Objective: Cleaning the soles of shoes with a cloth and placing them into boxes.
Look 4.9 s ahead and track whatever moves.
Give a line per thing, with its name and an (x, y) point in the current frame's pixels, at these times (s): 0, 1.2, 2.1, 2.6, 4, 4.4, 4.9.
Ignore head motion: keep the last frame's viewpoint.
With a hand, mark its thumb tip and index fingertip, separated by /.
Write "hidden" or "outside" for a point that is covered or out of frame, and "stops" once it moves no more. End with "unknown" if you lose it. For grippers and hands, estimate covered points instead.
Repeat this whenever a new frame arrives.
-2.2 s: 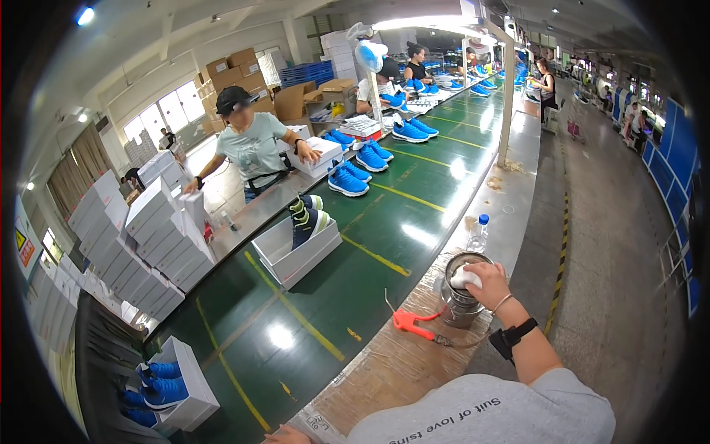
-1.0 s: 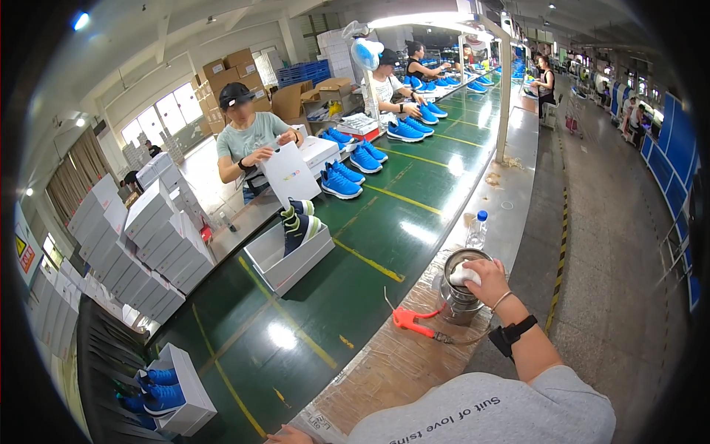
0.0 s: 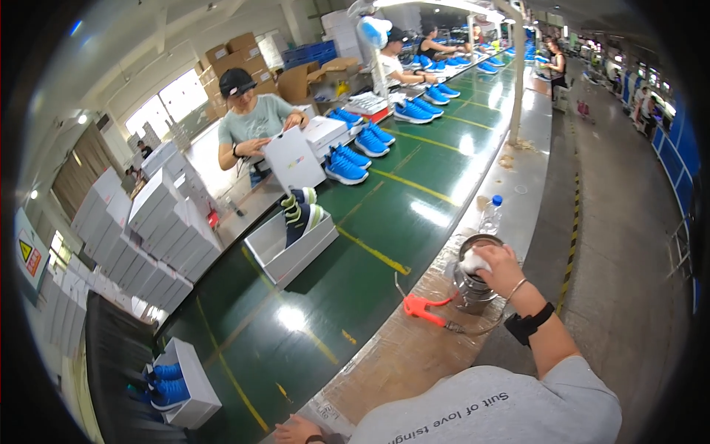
white cloth: (476, 261) (482, 273) (439, 307) (376, 369) (397, 407) (344, 441) (341, 438)
pair of navy and lime sneakers: (301, 215) (302, 183) (333, 342) (365, 407) (357, 411) stops
left hand: (294, 415)/(278, 427) (296, 206)/(284, 207) (280, 388)/(288, 367) outside/(342, 427) (335, 438)/(342, 417) (344, 440)/(349, 421) (342, 443)/(350, 424)
right hand: (478, 273)/(474, 254) (494, 286)/(483, 266) (456, 315)/(443, 295) (389, 386)/(372, 382) (421, 405)/(403, 413) (365, 430)/(343, 440) (350, 422)/(333, 428)

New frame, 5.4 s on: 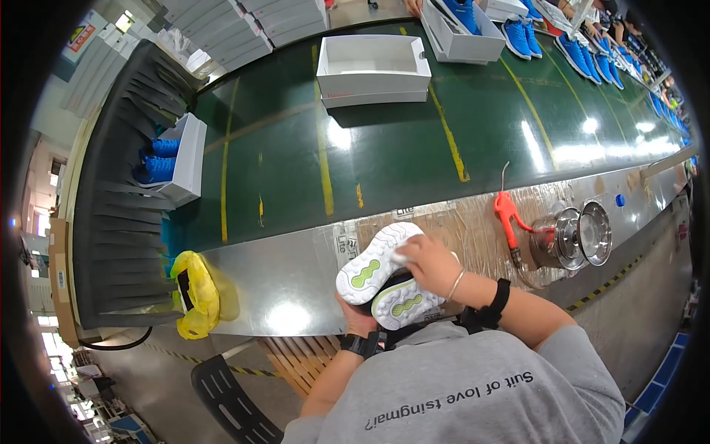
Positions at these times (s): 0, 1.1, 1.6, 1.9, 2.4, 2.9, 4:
white cloth: (402, 254) (385, 232) (374, 244) (412, 244) (470, 219) (483, 233) (483, 246)
pair of navy and lime sneakers: (394, 277) (385, 267) (383, 268) (387, 264) (367, 240) (332, 220) (340, 247)
left hand: (336, 285)/(359, 269) (333, 275)/(352, 260) (334, 275)/(353, 259) (336, 272)/(353, 257) (300, 235)/(327, 219) (259, 230)/(289, 205) (365, 290)/(349, 281)
right hand: (414, 258)/(404, 247) (388, 228)/(379, 225) (384, 243)/(372, 238) (413, 242)/(406, 231) (479, 206)/(468, 193) (492, 222)/(484, 209) (490, 232)/(484, 222)

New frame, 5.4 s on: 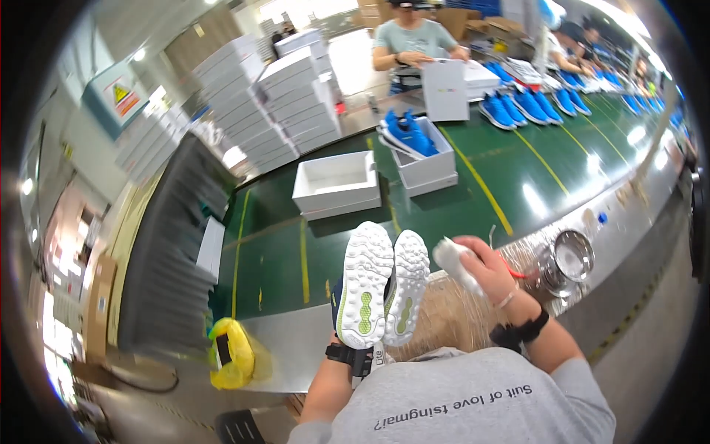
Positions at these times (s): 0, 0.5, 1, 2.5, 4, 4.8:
white cloth: (455, 263) (375, 302) (387, 273) (453, 293) (475, 293) (510, 283)
pair of navy and lime sneakers: (380, 286) (378, 277) (370, 282) (299, 181) (282, 198) (282, 198)
pair of bright blue sneakers: (407, 135) (407, 135) (407, 135) (407, 135) (393, 118) (452, 291)
left hand: (372, 285)/(384, 281) (353, 289)/(375, 283) (352, 299)/(367, 282) (281, 176)/(288, 177) (373, 154)/(369, 135) (403, 292)/(425, 297)
right hand: (464, 258)/(456, 244) (394, 305)/(373, 295) (400, 279)/(388, 263) (455, 299)/(452, 289) (477, 306)/(475, 291) (508, 298)/(510, 279)

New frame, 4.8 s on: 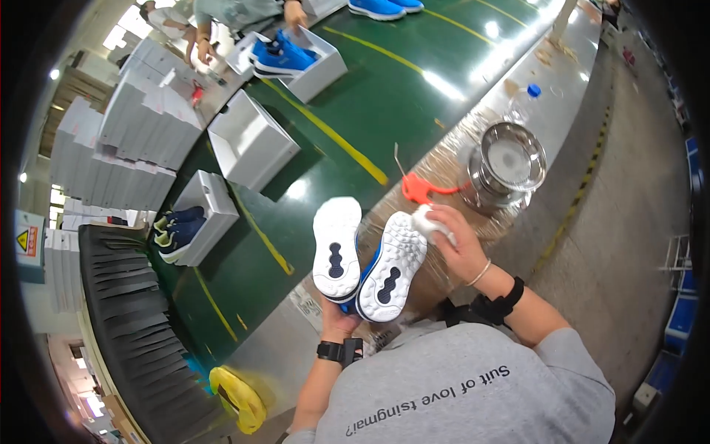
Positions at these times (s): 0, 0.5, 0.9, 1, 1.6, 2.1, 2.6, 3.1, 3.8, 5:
white cloth: (430, 224) (380, 249) (401, 286) (399, 296) (390, 243) (335, 237) (305, 274) (402, 233) (386, 217) (456, 231)
pair of bright blue sneakers: (366, 259) (364, 291) (352, 291) (353, 290) (368, 279) (386, 288) (341, 279) (191, 173) (203, 181) (203, 181)
pair of bright blue sneakers: (282, 55) (282, 55) (282, 55) (282, 55) (282, 55) (282, 55) (282, 55) (282, 55) (276, 90) (376, 241)
left hand: (322, 275)/(348, 266) (337, 312)/(356, 299) (329, 312)/(349, 299) (330, 312)/(349, 299) (337, 303)/(359, 291) (354, 315)/(367, 306) (308, 296)/(326, 290) (200, 195)/(184, 186) (253, 119)/(256, 96) (316, 248)/(349, 241)
right hand: (435, 241)/(427, 221) (393, 264)/(381, 259) (415, 292)/(403, 285) (416, 298)/(403, 292) (399, 261)/(385, 257) (343, 237)/(330, 235) (327, 279)/(307, 276) (407, 239)/(397, 228) (389, 226)/(382, 215) (452, 247)/(450, 228)

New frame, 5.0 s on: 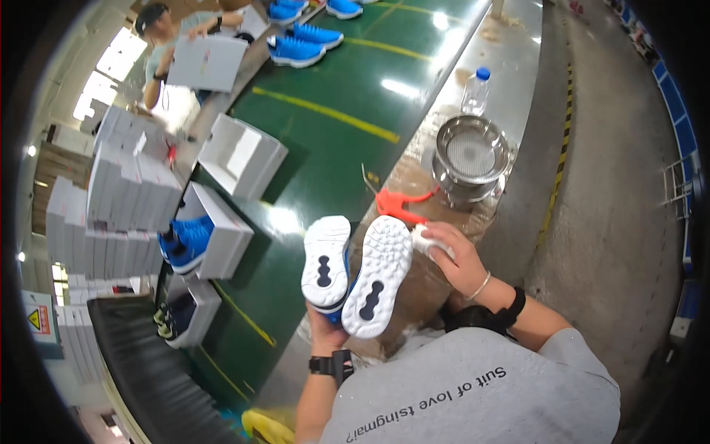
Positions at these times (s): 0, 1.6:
white cloth: (429, 242) (331, 282)
pair of bright blue sneakers: (355, 272) (380, 307)
left hand: (304, 290)/(334, 276) (355, 333)/(370, 321)
right hand: (430, 258)/(422, 242) (346, 295)/(332, 298)

